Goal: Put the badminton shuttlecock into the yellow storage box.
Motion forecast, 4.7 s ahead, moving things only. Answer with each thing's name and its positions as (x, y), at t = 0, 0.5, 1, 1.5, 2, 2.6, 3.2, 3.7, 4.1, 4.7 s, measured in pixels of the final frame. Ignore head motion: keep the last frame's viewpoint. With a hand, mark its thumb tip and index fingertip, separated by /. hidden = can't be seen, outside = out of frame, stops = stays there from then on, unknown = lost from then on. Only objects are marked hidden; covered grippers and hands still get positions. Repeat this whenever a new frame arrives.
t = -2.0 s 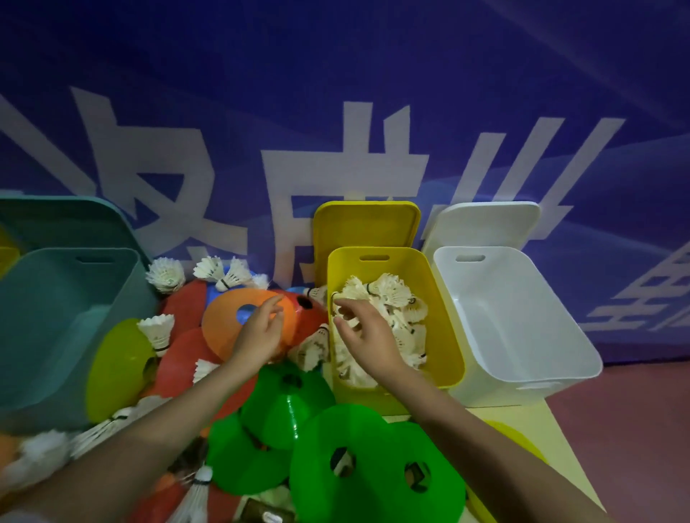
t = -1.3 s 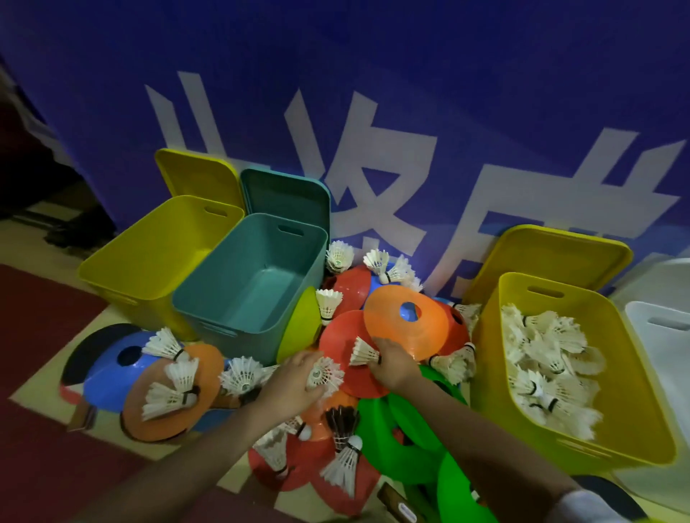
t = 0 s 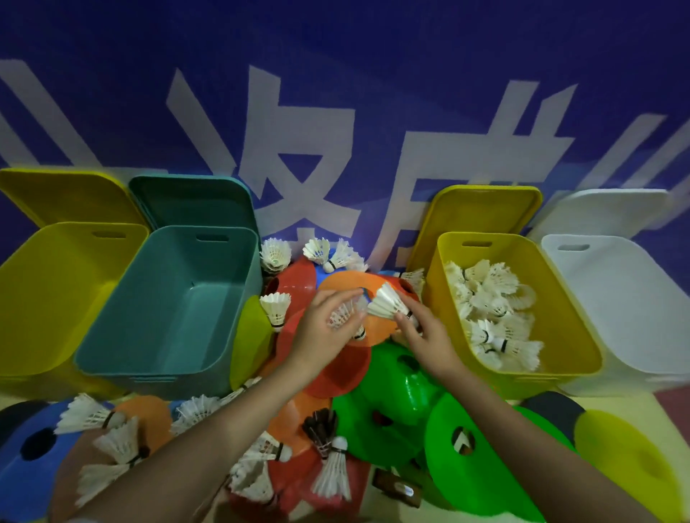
white shuttlecock: (347, 315) (489, 303) (499, 334) (497, 340) (494, 340) (490, 342) (490, 342) (490, 342) (490, 342) hidden
white shuttlecock: (388, 303) (569, 307) (556, 312) (554, 331) (536, 358) (541, 359) stops
white shuttlecock: (239, 394) (239, 394) (239, 394) (239, 394) (239, 394) (239, 394) (249, 391) (257, 390) (264, 386) (383, 343)
white shuttlecock: (419, 334) (419, 334) (419, 334) (419, 334) (419, 334) (419, 334) (408, 339) (400, 343) (401, 346) (456, 313)
left hand: (363, 313)/(362, 293) (507, 304)/(510, 293) (514, 332)/(514, 320) (524, 336)/(511, 325) (512, 336)/(505, 327) (495, 315)/(505, 302) (297, 369)/(300, 352) (269, 392)/(259, 373) (271, 391)/(269, 365) (389, 339)/(387, 314)
right hand: (394, 314)/(392, 295) (577, 317)/(571, 303) (569, 322)/(564, 305) (565, 339)/(560, 319) (552, 352)/(563, 368) (545, 332)/(535, 319) (401, 338)/(401, 319) (403, 344)/(411, 330) (406, 351)/(410, 337) (448, 321)/(446, 301)

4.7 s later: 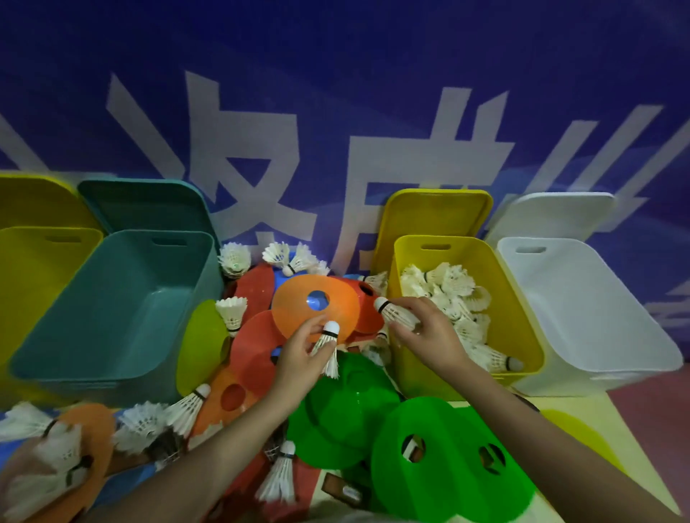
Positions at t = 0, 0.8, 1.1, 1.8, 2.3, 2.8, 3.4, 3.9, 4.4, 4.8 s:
white shuttlecock: (328, 345) (435, 271) (437, 264) (435, 275) (421, 270) stops
white shuttlecock: (397, 314) (483, 306) (474, 319) (473, 314) hidden hidden hidden hidden hidden hidden
white shuttlecock: (201, 489) (201, 489) (201, 489) (201, 489) (201, 489) (201, 489) (200, 479) (199, 477) (191, 495) (183, 507)
white shuttlecock: (279, 474) (279, 474) (279, 474) (279, 474) (279, 474) (279, 474) (274, 486) (266, 476) (259, 466) (260, 463)
left hand: (333, 341)/(331, 316) (440, 275)/(436, 257) (441, 268)/(440, 253) (435, 269)/(440, 260) (357, 287)/(366, 274) (242, 400)/(252, 389) (218, 482)/(184, 441) (201, 492)/(198, 459) (197, 503)/(188, 469) (190, 517)/(183, 480)
right hand: (390, 322)/(390, 303) (479, 321)/(480, 312) (481, 324)/(475, 311) (479, 316)/(480, 296) (440, 300)/(432, 287) (307, 413)/(293, 401) (288, 486)/(273, 482) (268, 485)/(261, 459) (260, 480)/(251, 448) (261, 479)/(252, 449)

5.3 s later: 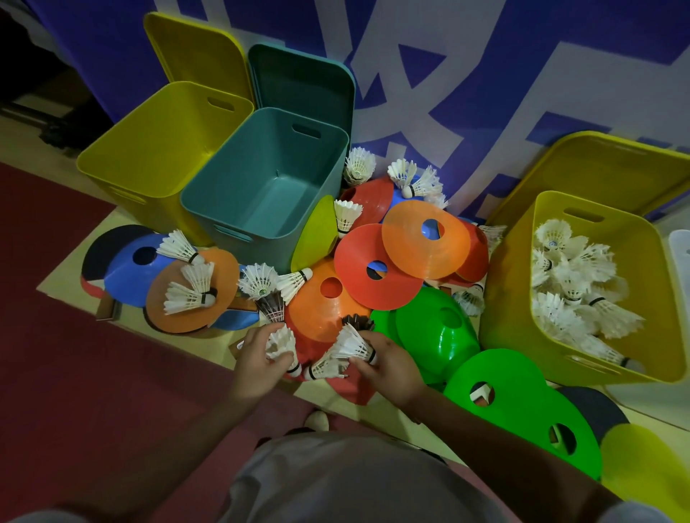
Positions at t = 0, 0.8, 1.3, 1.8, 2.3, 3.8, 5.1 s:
white shuttlecock: (282, 345) (398, 270) (578, 255) (569, 262) hidden hidden hidden
white shuttlecock: (354, 344) (454, 265) (666, 286) (652, 296) (630, 239) (549, 233) (549, 233)
white shuttlecock: (327, 368) (327, 368) (327, 368) hidden hidden (333, 362) (398, 291)
black shuttlecock: (357, 322) (357, 322) (357, 322) (357, 322) (357, 322) (357, 322) (466, 279)
left hand: (290, 354)/(286, 325) (400, 277)/(397, 247) (565, 260)/(558, 232) (560, 297)/(548, 272) (550, 255)/(542, 226) (349, 339)/(347, 322) (421, 266)/(416, 267)
right hand: (352, 358)/(353, 336) (452, 278)/(462, 252) (657, 296)/(664, 283) (647, 306)/(663, 285) (633, 254)/(630, 240) (376, 337)/(381, 310) (452, 283)/(470, 259)

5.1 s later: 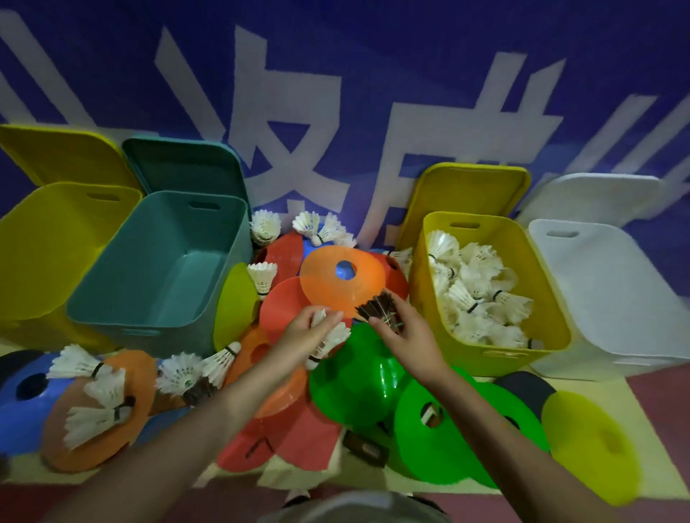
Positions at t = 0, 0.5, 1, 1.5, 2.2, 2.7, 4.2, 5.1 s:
white shuttlecock: (328, 338) (469, 285) (484, 275) (503, 308) (490, 324) (492, 321) hidden hidden
black shuttlecock: (382, 311) (515, 287) (495, 313) (494, 313) (503, 315) (506, 314) hidden (505, 315)
white shuttlecock: (179, 373) (179, 373) (179, 373) (179, 373) (179, 373) (179, 373) (192, 369) (165, 362)
left hand: (338, 311)/(335, 311) (493, 277)/(452, 262) (483, 284)/(457, 260) (494, 326)/(486, 290) (485, 342)/(467, 317) (471, 315)/(475, 302) (196, 383)/(186, 338) (158, 358)/(158, 334)
right hand: (370, 318)/(381, 291) (507, 293)/(524, 272) (502, 317)/(494, 300) (512, 319)/(510, 318) (507, 312)/(501, 298) (513, 304)/(507, 288) (224, 372)/(211, 346) (228, 366)/(225, 351)

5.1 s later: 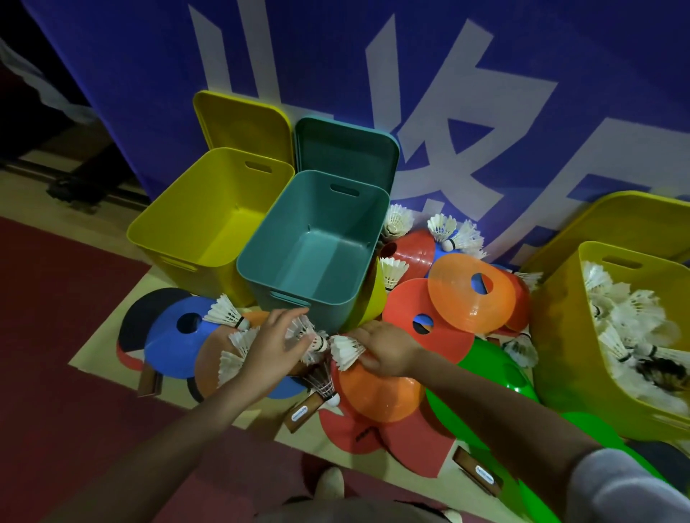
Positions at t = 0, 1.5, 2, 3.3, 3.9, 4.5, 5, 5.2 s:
white shuttlecock: (306, 335) outside outside hidden hidden hidden hidden hidden
white shuttlecock: (346, 350) outside outside outside hidden hidden hidden hidden
white shuttlecock: (230, 368) (230, 368) (230, 368) (230, 368) (230, 368) (242, 366) (251, 365) (252, 357)
black shuttlecock: (320, 382) hidden hidden hidden hidden (333, 376) (319, 371) (321, 368)
left hand: (313, 332)/(309, 308) (661, 329)/(654, 312) (645, 360)/(639, 343) (584, 289)/(582, 268) (487, 334)/(502, 331) (277, 354)/(283, 345) (251, 370)/(257, 355) (255, 362)/(254, 352)
right hand: (358, 354)/(351, 337) outside outside (664, 306)/(671, 291) (547, 342)/(526, 341) (335, 388)/(348, 349) (318, 381)/(334, 337) (322, 380)/(334, 345)

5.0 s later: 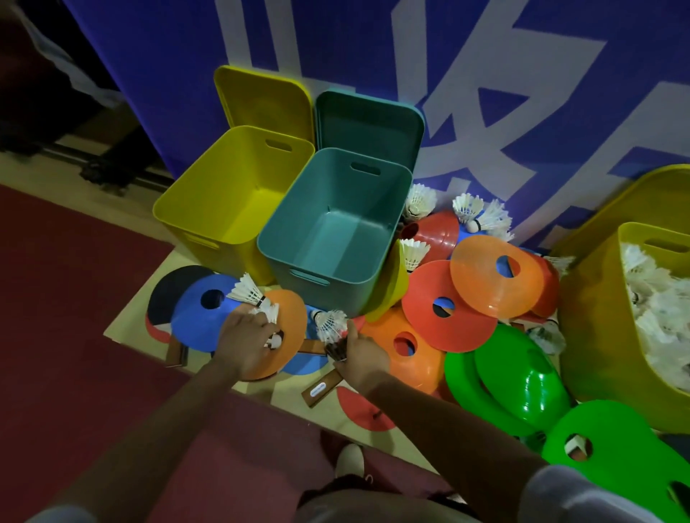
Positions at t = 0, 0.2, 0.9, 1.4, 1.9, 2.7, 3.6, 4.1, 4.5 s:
white shuttlecock: (272, 341) (274, 332) (482, 321) outside outside outside hidden hidden hidden
black shuttlecock: (337, 349) (339, 347) (474, 316) outside outside (689, 327) outside outside outside
left hand: (271, 345)/(277, 332) (275, 338)/(274, 329) (455, 313)/(447, 297) (663, 328)/(661, 305) outside (682, 317)/(686, 312) (655, 286)/(674, 284) (445, 312)/(458, 308) (280, 323)/(284, 307)
right hand: (336, 359)/(352, 317) (340, 358)/(353, 324) (478, 329)/(486, 304) outside outside outside outside (468, 332)/(460, 325) (337, 343)/(334, 318)

